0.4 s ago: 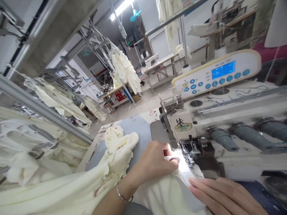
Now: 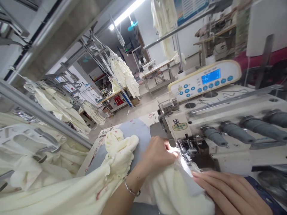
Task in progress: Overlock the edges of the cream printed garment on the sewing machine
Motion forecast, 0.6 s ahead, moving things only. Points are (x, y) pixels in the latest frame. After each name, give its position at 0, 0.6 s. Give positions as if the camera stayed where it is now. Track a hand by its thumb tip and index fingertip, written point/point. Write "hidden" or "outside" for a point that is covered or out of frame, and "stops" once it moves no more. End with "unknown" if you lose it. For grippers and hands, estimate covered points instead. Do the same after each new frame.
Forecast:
cream printed garment: (119, 173) (115, 179)
left hand: (176, 154)/(166, 155) (174, 165)/(175, 157)
right hand: (214, 191)/(197, 180) (215, 197)/(195, 184)

